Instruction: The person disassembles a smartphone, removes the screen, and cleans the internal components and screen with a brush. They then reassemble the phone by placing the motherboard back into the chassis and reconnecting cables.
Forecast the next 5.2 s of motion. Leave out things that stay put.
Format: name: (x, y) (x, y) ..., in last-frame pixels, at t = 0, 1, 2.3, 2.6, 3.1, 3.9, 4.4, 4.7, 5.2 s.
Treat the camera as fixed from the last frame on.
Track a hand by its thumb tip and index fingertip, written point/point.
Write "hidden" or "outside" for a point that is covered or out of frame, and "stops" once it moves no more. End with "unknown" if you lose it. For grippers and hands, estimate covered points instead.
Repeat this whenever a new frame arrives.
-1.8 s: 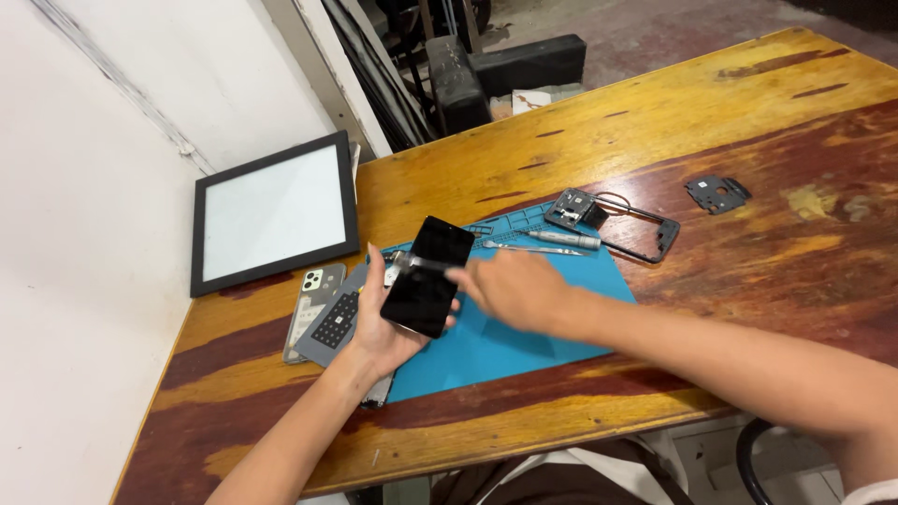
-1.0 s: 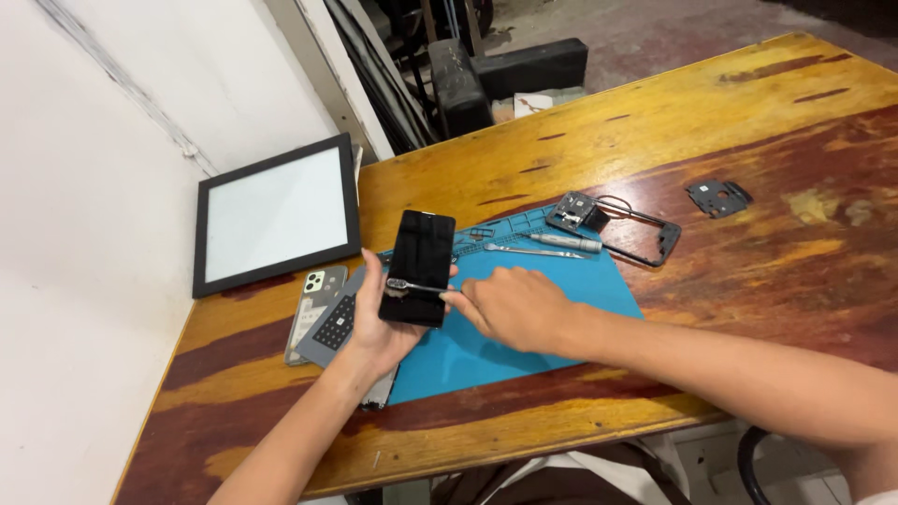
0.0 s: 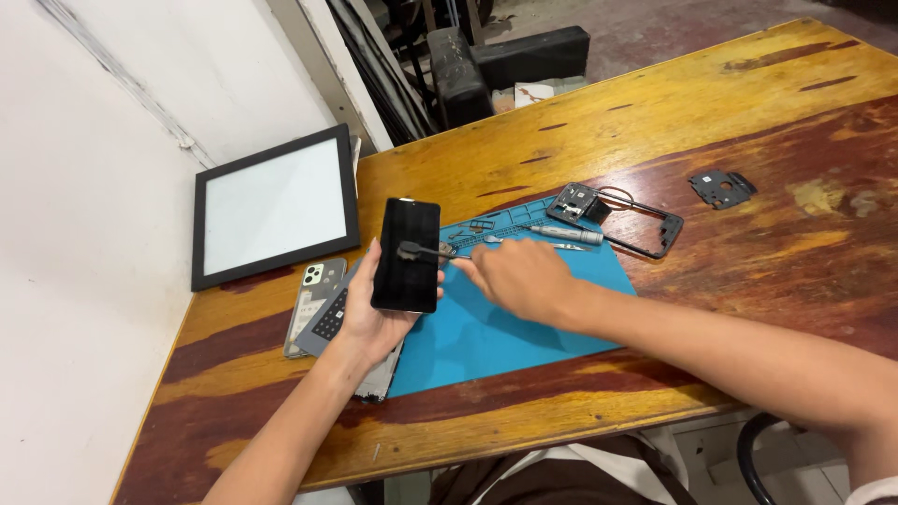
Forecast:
black phone screen panel: (407, 255) (403, 256) (398, 247) (392, 245) (392, 245) (401, 248) (398, 248) (392, 246) (402, 253)
small black cleaning brush: (449, 257) (457, 255) (446, 277) (448, 283) (445, 285) (469, 223) (471, 219) (463, 238) (480, 212)
left hand: (374, 239)/(430, 242) (373, 237)/(425, 236) (366, 235)/(419, 231) (361, 232)/(412, 227) (360, 232)/(412, 229) (368, 235)/(421, 236) (365, 234)/(419, 235) (359, 232)/(416, 231) (372, 234)/(428, 236)
right hand: (455, 267)/(489, 271) (462, 264)/(495, 273) (460, 287)/(493, 292) (461, 294)/(493, 299) (461, 299)/(494, 303) (474, 234)/(510, 248) (477, 231)/(510, 246) (472, 247)/(508, 261) (483, 221)/(517, 236)

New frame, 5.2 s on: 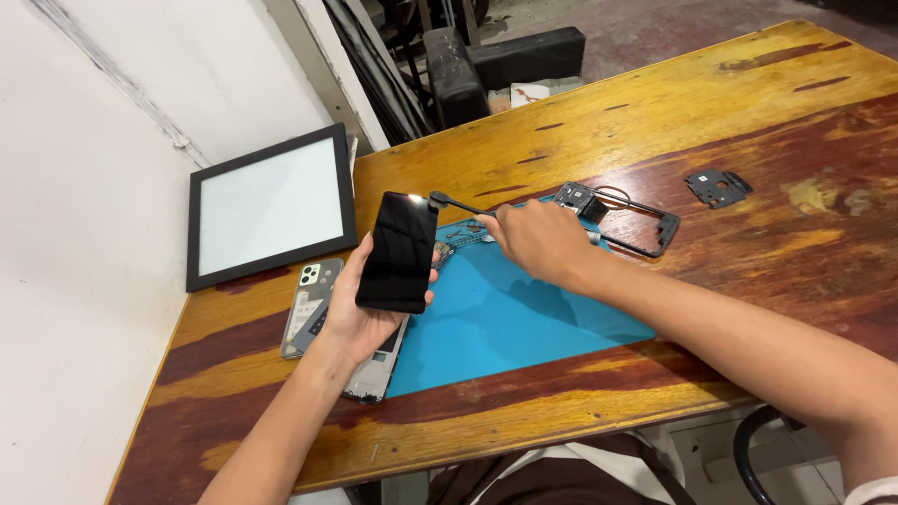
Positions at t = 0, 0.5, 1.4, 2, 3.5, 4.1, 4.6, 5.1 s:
black phone screen panel: (398, 252) (401, 250) (404, 250) (402, 254) (417, 264) stops
small black cleaning brush: (477, 212) (439, 281) (437, 291) (450, 266) (468, 230) (471, 230) (466, 242) (464, 234)
left hand: (368, 233)/(424, 235) (369, 236)/(421, 237) (372, 235)/(424, 238) (373, 238)/(423, 240) (387, 242)/(439, 251) stops
right hand: (480, 220)/(514, 235) (452, 295)/(488, 288) (451, 306)/(486, 298) (461, 278)/(495, 280) (472, 242)/(501, 249) (472, 240)/(505, 252) stops

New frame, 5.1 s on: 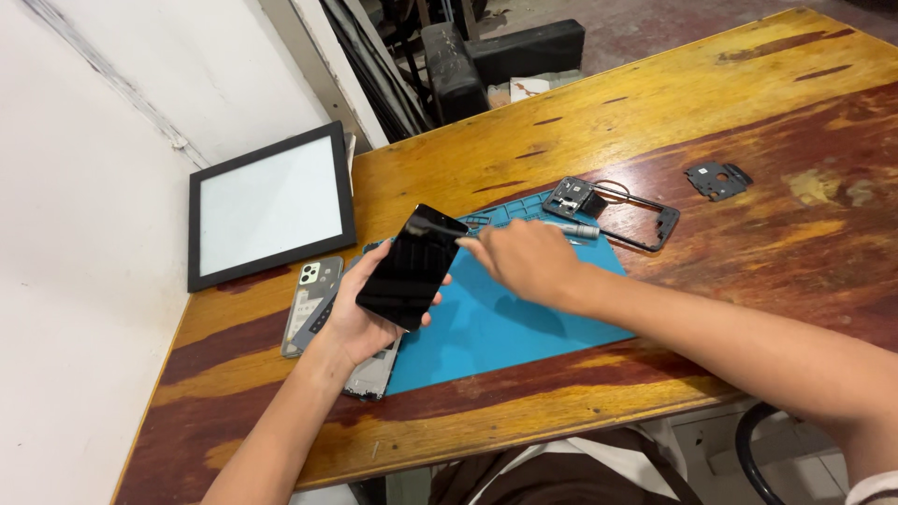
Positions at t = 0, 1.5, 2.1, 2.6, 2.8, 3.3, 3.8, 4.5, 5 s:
black phone screen panel: (413, 267) (395, 255) (403, 262) (416, 276) (391, 253) (385, 252) (400, 260) (407, 263) (382, 250)
small black cleaning brush: (462, 234) (468, 221) (469, 220) (469, 226) (465, 226) (462, 233) (457, 246) (450, 251) (453, 254)
left hand: (385, 240)/(438, 249) (368, 234)/(423, 236) (377, 238)/(430, 243) (391, 248)/(441, 256) (359, 233)/(414, 234) (355, 234)/(410, 234) (376, 233)/(430, 247) (381, 238)/(433, 245) (354, 229)/(407, 233)
right hand: (465, 246)/(498, 257) (473, 231)/(506, 243) (473, 232)/(505, 243) (470, 236)/(503, 244) (470, 237)/(503, 245) (467, 242)/(500, 250) (462, 255)/(494, 260) (459, 262)/(491, 267) (457, 265)/(491, 270)

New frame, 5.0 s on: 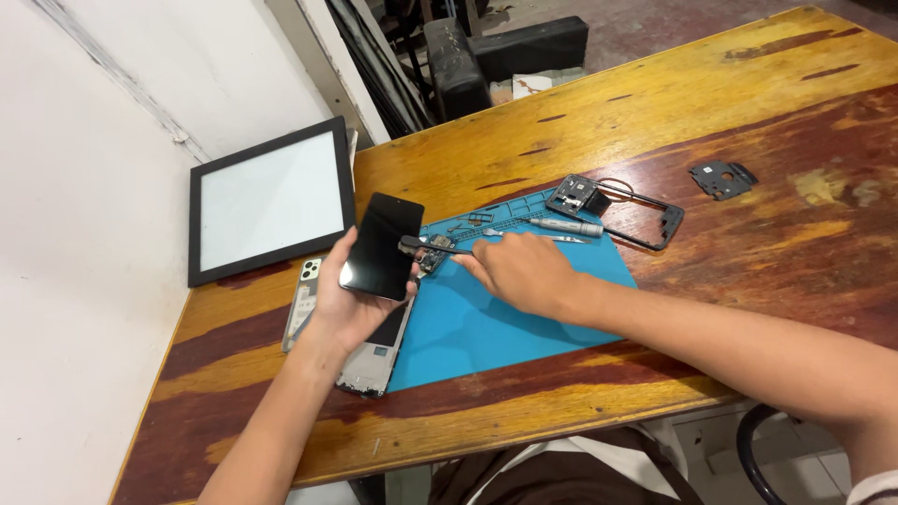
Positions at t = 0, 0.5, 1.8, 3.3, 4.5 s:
black phone screen panel: (382, 247) (387, 247) (377, 231) (476, 234) (473, 248)
small black cleaning brush: (453, 251) (452, 252) (472, 245) (482, 301) (482, 301)
silver and black phone chassis: (383, 339) (383, 339) (383, 339) (354, 346) (364, 278)
left hand: (353, 225)/(407, 229) (358, 227)/(412, 231) (344, 217)/(399, 219) (421, 336)/(359, 307) (392, 232)/(378, 224)
right hand: (458, 261)/(491, 267) (458, 264)/(493, 269) (482, 253)/(503, 249) (483, 224)/(468, 205) (470, 247)/(467, 207)

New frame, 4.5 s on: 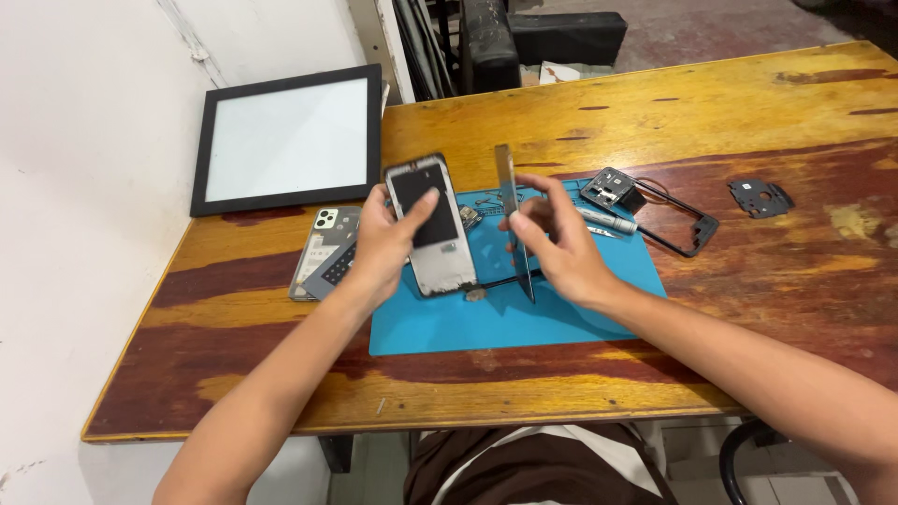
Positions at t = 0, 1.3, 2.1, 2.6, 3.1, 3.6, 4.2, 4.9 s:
black phone screen panel: (514, 222) (484, 247) (483, 245) (471, 252) (473, 247) (462, 238) hidden hidden
silver and black phone chassis: (429, 226) (429, 235) (446, 246) (461, 250) (464, 246) (454, 239) (497, 230) (427, 226)
left hand: (432, 191)/(416, 182) (381, 196)/(402, 159) (443, 238)/(447, 181) (465, 260)/(459, 190) (468, 264)/(468, 194) (474, 253)/(460, 192) (478, 233)/(488, 225) (417, 202)/(429, 218)
right hand: (513, 219)/(513, 179) (481, 275)/(492, 201) (486, 275)/(494, 198) (480, 281)/(487, 202) (475, 288)/(473, 222) (477, 290)/(472, 227) (518, 222)/(507, 219) (513, 276)/(516, 264)

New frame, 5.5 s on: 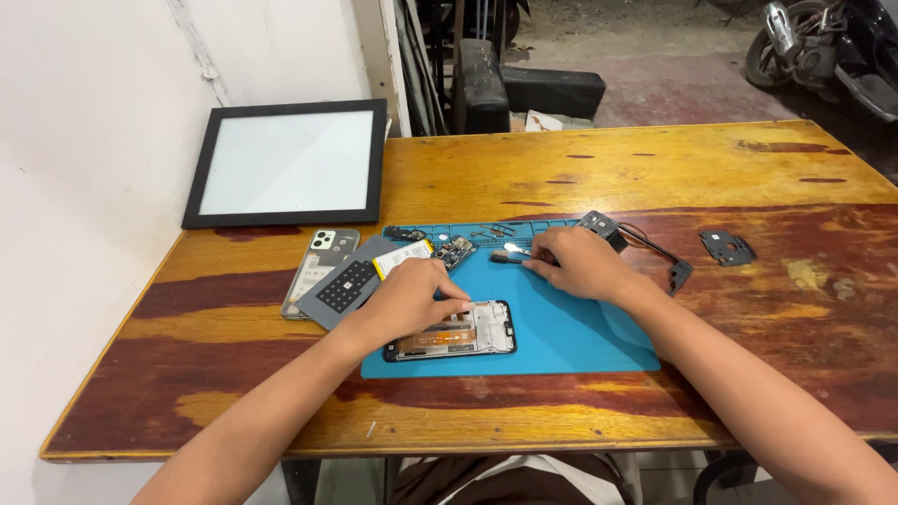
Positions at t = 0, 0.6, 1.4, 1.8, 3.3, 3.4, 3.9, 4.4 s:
phone motherboard: (453, 252) (445, 253) (471, 230) (485, 295) (492, 313) (492, 314) (497, 300) (496, 309)
left hand: (469, 307)/(470, 300) (450, 269)/(427, 245) (444, 228)/(457, 245) (466, 297)/(478, 274) (467, 367)/(466, 299) (467, 367)/(464, 301) (467, 358)/(467, 316) (469, 358)/(465, 323)

